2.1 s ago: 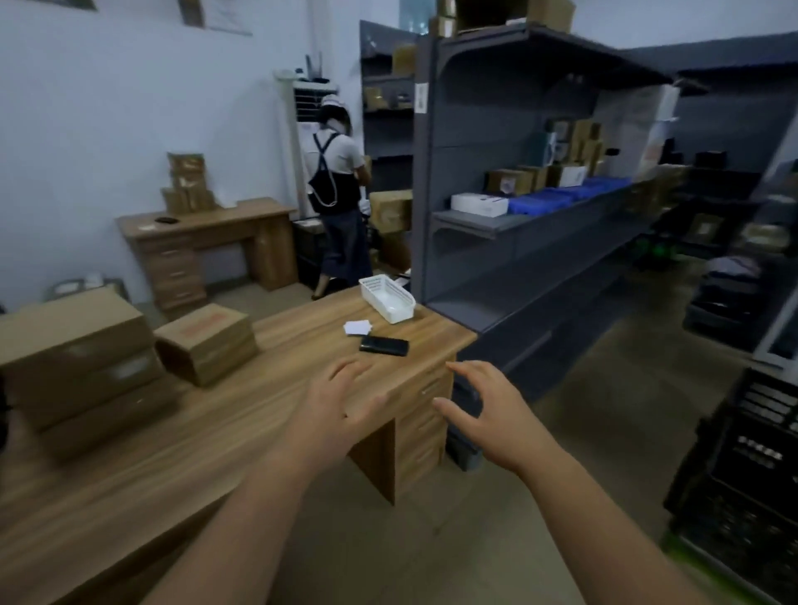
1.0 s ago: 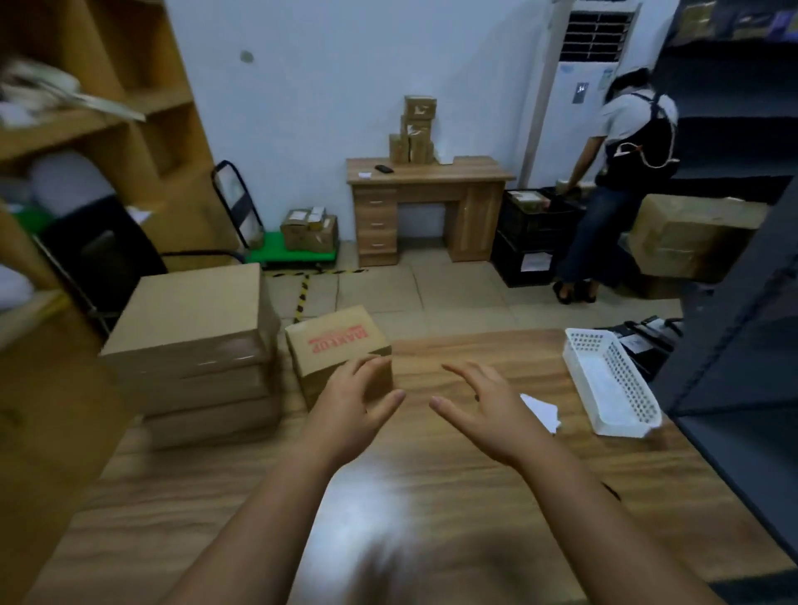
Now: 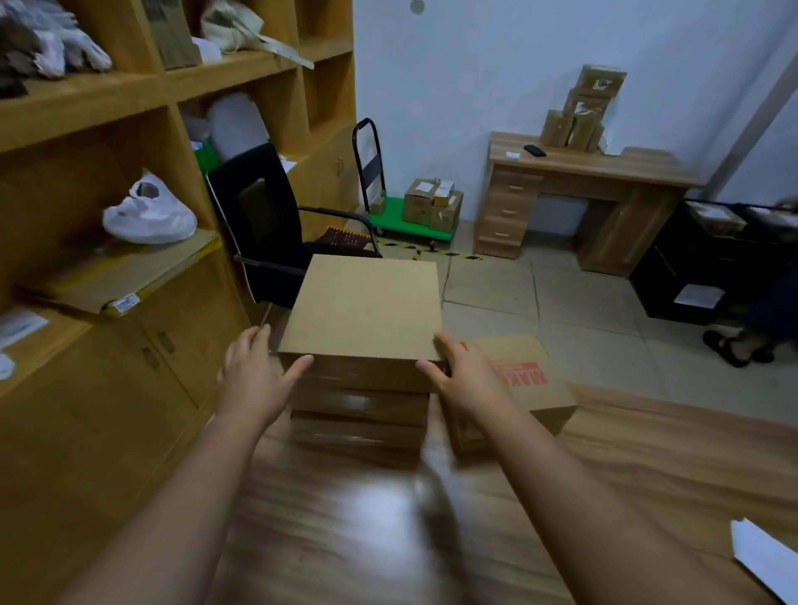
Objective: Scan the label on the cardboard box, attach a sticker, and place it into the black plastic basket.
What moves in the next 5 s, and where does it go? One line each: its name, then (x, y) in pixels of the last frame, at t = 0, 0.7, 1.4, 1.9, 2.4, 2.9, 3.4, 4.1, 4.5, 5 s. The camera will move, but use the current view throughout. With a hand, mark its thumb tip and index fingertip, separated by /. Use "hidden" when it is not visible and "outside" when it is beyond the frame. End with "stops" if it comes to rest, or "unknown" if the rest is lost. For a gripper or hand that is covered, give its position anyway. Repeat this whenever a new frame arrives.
square cardboard box with triangular label scraps: (365, 318) (489, 342) (637, 476) (662, 510) (616, 524) (619, 525) (621, 525) (635, 542) (631, 541) (625, 528)
left hand: (308, 352)/(262, 325) (436, 406)/(401, 348) (666, 589)/(638, 497) outside/(632, 536) (618, 594)/(577, 543) (630, 598)/(581, 541) outside/(585, 550) outside/(684, 570) outside/(688, 577) outside/(679, 559)
right hand: (420, 358)/(438, 328) (570, 453)/(583, 414) (748, 563)/(728, 519) (797, 567)/(772, 555) outside outside outside outside outside (775, 593)/outside

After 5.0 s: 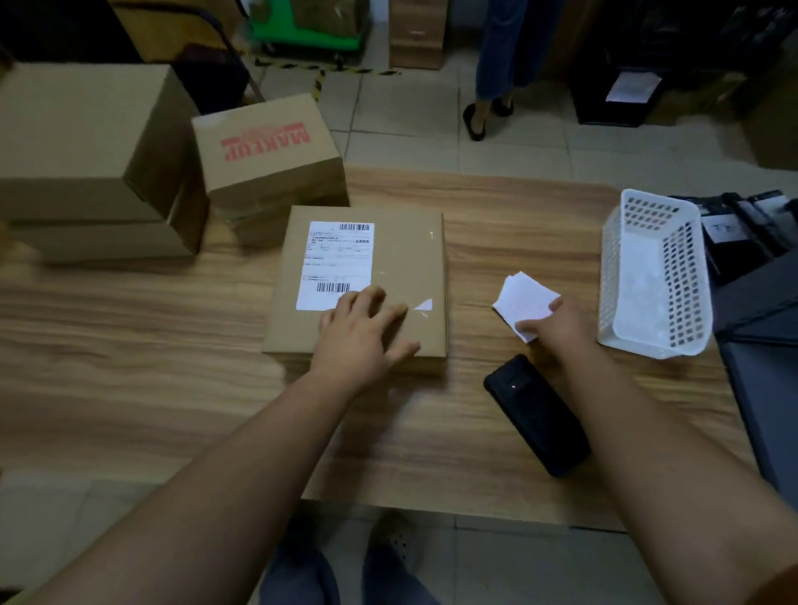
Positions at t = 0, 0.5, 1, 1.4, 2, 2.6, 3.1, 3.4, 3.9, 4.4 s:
white sticker with red stamp: (529, 303) (540, 306) (529, 322) (537, 319) (363, 271) (318, 232) (361, 199) (366, 208) (370, 219) (477, 161)
left hand: (415, 338)/(403, 302) (414, 339)/(405, 300) (386, 317)/(379, 277) (382, 334)/(378, 304) (336, 270)/(329, 288) (320, 256)/(326, 234) (351, 230)/(363, 216) (358, 215)/(374, 188) (366, 207)/(386, 192) (468, 173)/(483, 165)
right hand: (518, 324)/(551, 307) (552, 310)/(555, 304) (552, 315)/(547, 321) (565, 318)/(557, 307) (393, 251)/(392, 237) (355, 261)/(358, 273) (371, 233)/(371, 246) (384, 213)/(372, 218) (389, 206)/(377, 214) (480, 172)/(478, 182)

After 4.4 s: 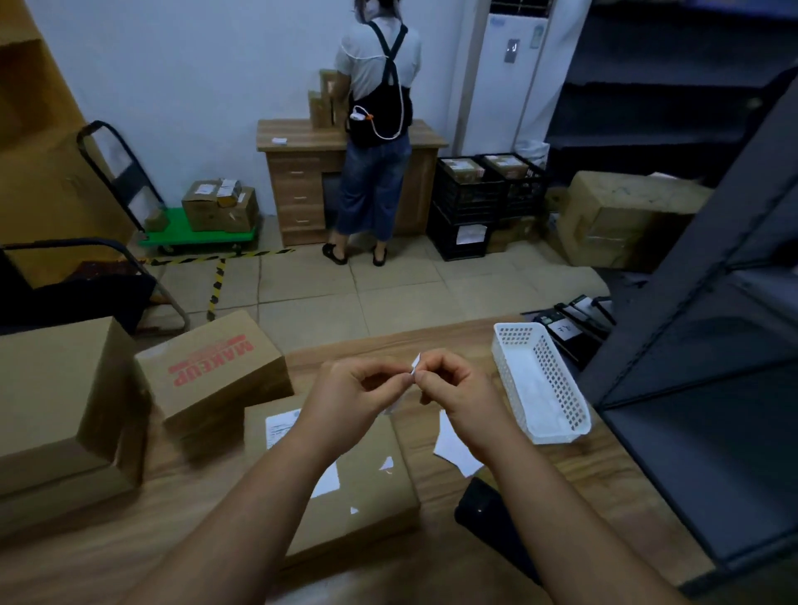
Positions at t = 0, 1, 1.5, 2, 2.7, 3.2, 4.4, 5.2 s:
square cardboard box with triangular label scraps: (337, 474) (337, 474) (337, 474) (337, 474) (332, 462) (333, 463) (328, 465) (315, 433)
white sticker with red stamp: (411, 371) (557, 376) (522, 357) (522, 363) (375, 428) (357, 423) (358, 424) (347, 378)
left hand: (408, 378)/(415, 371) (533, 367)/(544, 370) (496, 349)/(506, 351) (507, 365)/(507, 368) (331, 485)/(304, 457) (322, 486)/(299, 474) (317, 489)/(299, 456) (269, 520)/(232, 476)
right hand: (415, 377)/(416, 383) (585, 406)/(588, 413) (573, 404)/(575, 412) (541, 366)/(526, 383) (389, 422)/(394, 429) (364, 416)/(380, 417) (395, 455)/(391, 433) (392, 474)/(394, 408)

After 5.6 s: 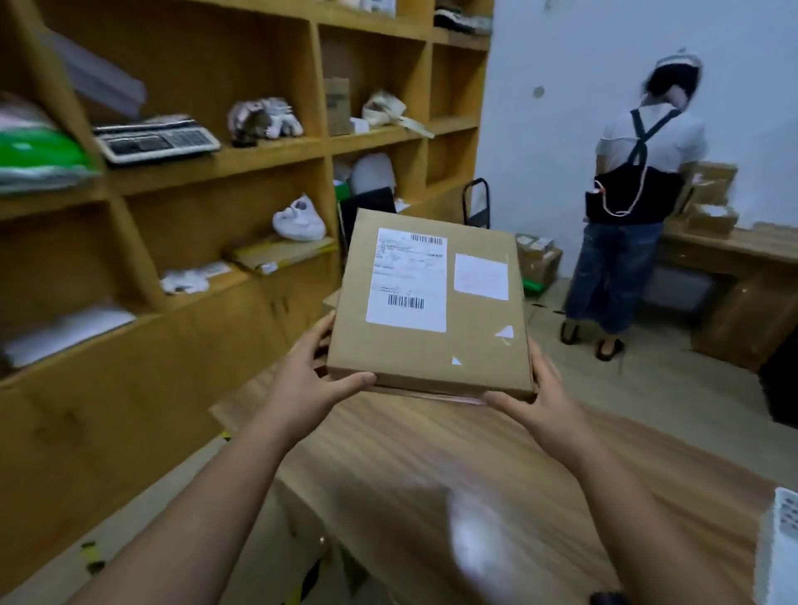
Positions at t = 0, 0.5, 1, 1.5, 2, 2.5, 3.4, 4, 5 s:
square cardboard box with triangular label scraps: (431, 306) outside outside hidden hidden hidden hidden hidden hidden
white sticker with red stamp: (480, 277) (52, 243) outside hidden hidden hidden hidden hidden hidden
left hand: (371, 381)/(340, 313) outside unknown
right hand: (482, 396)/(509, 334) (111, 379)/(156, 285) outside outside unknown

